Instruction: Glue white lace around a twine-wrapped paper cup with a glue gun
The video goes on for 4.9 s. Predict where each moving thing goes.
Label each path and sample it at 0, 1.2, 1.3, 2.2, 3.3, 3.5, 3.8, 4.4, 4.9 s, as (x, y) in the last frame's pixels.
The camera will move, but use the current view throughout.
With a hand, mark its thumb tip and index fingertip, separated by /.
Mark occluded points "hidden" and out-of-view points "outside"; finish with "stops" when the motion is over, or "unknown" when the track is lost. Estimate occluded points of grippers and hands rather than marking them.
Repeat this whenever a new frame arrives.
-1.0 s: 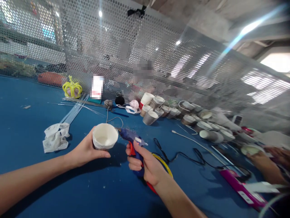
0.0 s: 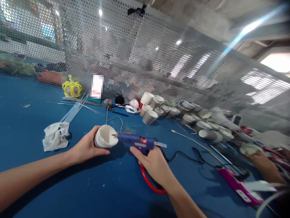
twine-wrapped paper cup with white lace: (106, 137) (109, 151) (109, 151) (108, 144) (108, 137) (107, 138) (107, 137) (107, 139) (108, 140)
blue hot glue gun: (137, 142) (143, 142) (142, 141) (144, 141) (137, 136) (138, 137) (139, 137) (137, 142) (139, 141)
left hand: (110, 151)/(107, 130) (108, 170)/(117, 143) (107, 170)/(117, 144) (109, 163)/(112, 138) (110, 154)/(109, 129) (110, 154)/(109, 129) (110, 152)/(108, 129) (110, 151)/(107, 131) (110, 154)/(109, 133)
right hand: (131, 146)/(134, 153) (136, 149)/(141, 157) (136, 150)/(140, 157) (138, 148)/(143, 157) (137, 140)/(133, 148) (136, 140)/(131, 146) (134, 140)/(130, 151) (131, 146)/(134, 154) (134, 147)/(138, 155)

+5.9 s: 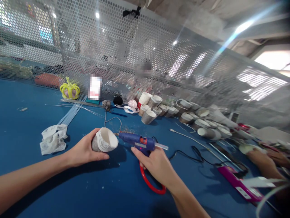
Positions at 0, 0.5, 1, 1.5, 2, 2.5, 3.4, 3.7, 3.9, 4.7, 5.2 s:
blue hot glue gun: (138, 142) (138, 143) (138, 143) (138, 143) (140, 140) (140, 136) (135, 138) (139, 138) (140, 138) (140, 135) (138, 137)
left hand: (110, 155)/(107, 134) (109, 153)/(106, 132) (108, 150)/(104, 129) (108, 153)/(105, 132) (109, 156)/(107, 133) (107, 158)/(109, 132) (110, 159)/(110, 129) (109, 156)/(109, 133) stops
right hand: (132, 147)/(140, 158) (132, 149)/(142, 160) (132, 148)/(143, 159) (132, 149)/(143, 161) (133, 146)/(137, 157) (136, 140)/(134, 150) (134, 143)/(131, 150) (132, 142)/(131, 154) (132, 144)/(132, 155) (138, 139)/(135, 148) (133, 141)/(131, 152)

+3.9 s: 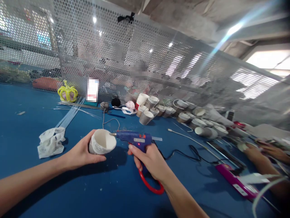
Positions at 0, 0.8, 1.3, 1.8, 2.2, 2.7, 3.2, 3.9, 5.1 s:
left hand: (106, 156)/(106, 135) (106, 158)/(105, 133) (106, 158)/(105, 134) (106, 158)/(106, 135) (106, 155)/(103, 133) (106, 155)/(104, 134) (106, 161)/(107, 137) (107, 160)/(105, 137) (105, 166)/(106, 136)
right hand: (129, 144)/(129, 155) (134, 139)/(132, 148) (130, 141)/(128, 152) (130, 144)/(130, 155) (131, 141)/(129, 150) (128, 145)/(129, 156) (130, 146)/(132, 157) (131, 147)/(133, 157) (133, 144)/(131, 152)

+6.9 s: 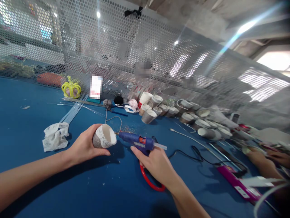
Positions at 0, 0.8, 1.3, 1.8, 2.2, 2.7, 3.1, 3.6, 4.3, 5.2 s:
twine-wrapped paper cup with white lace: (104, 137) (103, 134) (103, 133) (102, 131) (104, 134) (104, 136) (105, 137) (106, 140) (104, 136) (104, 136)
blue hot glue gun: (138, 142) (138, 142) (138, 143) (142, 137) (139, 134) (136, 136) (137, 137) (141, 136) (138, 135) (137, 138)
left hand: (110, 150)/(105, 127) (109, 147)/(104, 125) (108, 145)/(102, 124) (107, 139)/(102, 123) (108, 147)/(106, 128) (109, 149)/(107, 128) (110, 148)/(107, 131) (109, 153)/(108, 133) (109, 151)/(103, 127) (109, 150)/(104, 128)
right hand: (132, 148)/(142, 160) (132, 149)/(136, 155) (133, 148)/(138, 158) (135, 144)/(133, 152) (135, 140)/(132, 143) (131, 140)/(129, 150) (130, 143)/(130, 153) (134, 142)/(133, 152) (133, 140)/(132, 151) (131, 144)/(131, 154)

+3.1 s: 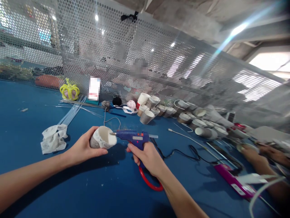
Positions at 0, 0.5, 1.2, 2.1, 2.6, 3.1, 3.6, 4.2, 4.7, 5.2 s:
twine-wrapped paper cup with white lace: (103, 138) (104, 141) (102, 137) (103, 137) (104, 139) (103, 139) (103, 139) (102, 142) (103, 146) (103, 147)
blue hot glue gun: (135, 137) (138, 136) (136, 135) (135, 138) (138, 139) (137, 139) (139, 139) (141, 138) stops
left hand: (108, 149)/(105, 132) (107, 154)/(106, 134) (107, 151)/(102, 128) (107, 151)/(102, 129) (108, 153)/(103, 132) (107, 154)/(104, 133) (107, 154)/(104, 132) (104, 158)/(106, 138) (103, 162)/(109, 140) (102, 162)/(110, 142)
right hand: (128, 143)/(128, 153) (132, 142)/(131, 152) (131, 141)/(130, 151) (129, 144)/(129, 154) (131, 145)/(137, 154) (131, 145)/(138, 155) (132, 144)/(138, 156) (134, 146)/(140, 157) stops

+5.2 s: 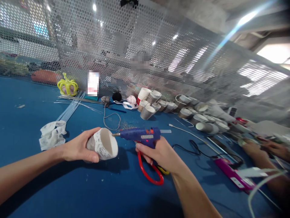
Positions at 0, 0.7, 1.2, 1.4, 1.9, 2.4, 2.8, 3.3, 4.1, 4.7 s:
twine-wrapped paper cup with white lace: (102, 144) (102, 139) (102, 138) (102, 137) (102, 135) (103, 139) (103, 137) (103, 138) (104, 135) (103, 135)
blue hot glue gun: (143, 135) (142, 137) (140, 138) (141, 134) (139, 137) (141, 133) (141, 134) (140, 134) (144, 134) (136, 138)
left hand: (100, 158)/(110, 138) (103, 156)/(105, 132) (104, 154)/(104, 129) (105, 154)/(103, 128) (106, 151)/(102, 126) (107, 157)/(106, 129) (106, 156)/(104, 128) (106, 156)/(105, 128) (106, 147)/(104, 126) (106, 149)/(101, 126)
right hand: (135, 143)/(141, 153) (136, 146)/(140, 154) (135, 147)/(140, 155) (135, 143)/(143, 157) (134, 145)/(142, 159) (134, 141)/(137, 150) (134, 142)/(141, 155) (134, 141)/(140, 153) (136, 140)/(137, 150) (132, 143)/(131, 144)

